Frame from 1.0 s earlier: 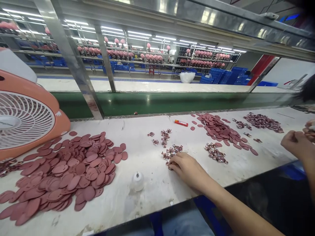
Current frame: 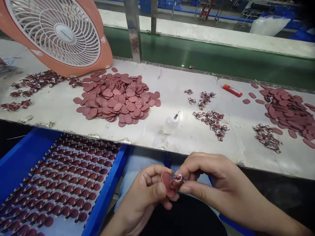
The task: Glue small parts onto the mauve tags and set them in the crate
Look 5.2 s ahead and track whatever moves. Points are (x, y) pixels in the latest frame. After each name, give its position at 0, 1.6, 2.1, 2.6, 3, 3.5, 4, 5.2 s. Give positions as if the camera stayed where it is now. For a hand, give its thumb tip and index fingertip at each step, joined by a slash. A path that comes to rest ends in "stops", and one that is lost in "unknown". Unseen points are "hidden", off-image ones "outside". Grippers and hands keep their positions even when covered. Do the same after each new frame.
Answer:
mauve oval tag: (168, 184) (169, 204) (170, 210) (169, 192) (167, 184) (162, 188) (158, 186) outside
small brown and white figurine: (178, 181) (178, 216) (177, 218) (178, 205) (173, 190) (168, 189) (164, 187) outside
left hand: (167, 183)/(170, 175) (178, 221)/(171, 192) (180, 221)/(171, 197) (173, 207)/(171, 186) (164, 186)/(170, 180) (155, 182)/(166, 182) (149, 180)/(163, 180) (33, 231)/(33, 232)

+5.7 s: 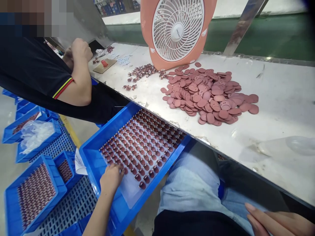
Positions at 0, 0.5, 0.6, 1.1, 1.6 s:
clear glue bottle with needle tip: (290, 147) (290, 147) (290, 147) outside (311, 197)
mauve oval tag: hidden hidden hidden (223, 117) (268, 191)
left hand: (125, 170)/(122, 169) (139, 154)/(138, 150) (179, 141)/(181, 131) (219, 117)/(218, 115) (266, 169)/(264, 192)

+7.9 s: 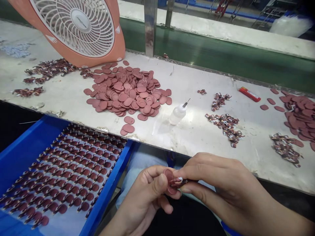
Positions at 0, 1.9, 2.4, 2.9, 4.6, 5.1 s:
mauve oval tag: (170, 182) (168, 183) hidden hidden (117, 172) (37, 232)
small brown and white figurine: (178, 182) (173, 197) hidden hidden (103, 181) (23, 234)
left hand: (167, 174)/(170, 188) (166, 180)/(172, 182) unknown
right hand: (185, 189)/(178, 193) (177, 215)/(173, 201) (211, 70)/(209, 72) (213, 57)/(210, 66) (133, 205)/(123, 207) unknown

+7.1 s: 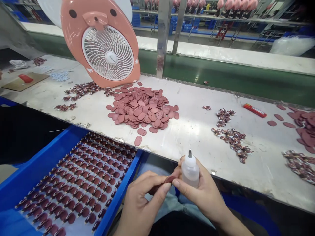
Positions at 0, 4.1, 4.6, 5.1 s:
clear glue bottle with needle tip: (190, 172) (182, 134) stops
mauve oval tag: (171, 178) hidden hidden (175, 186)
small brown and white figurine: hidden (257, 154) (250, 156) (235, 173)
right hand: (174, 179)/(179, 167) (183, 142)/(191, 124) (251, 160)/(241, 154) (233, 174)/(225, 166)

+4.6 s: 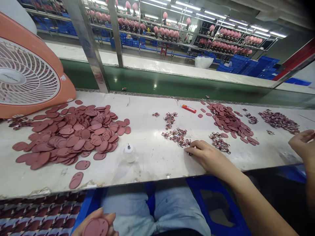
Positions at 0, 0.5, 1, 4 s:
mauve oval tag: hidden (121, 228) outside (93, 227)
small brown and white figurine: (190, 151) (171, 180) outside (84, 232)
right hand: (192, 153)/(186, 151) (174, 179)/(169, 173) outside (170, 123)/(169, 125)

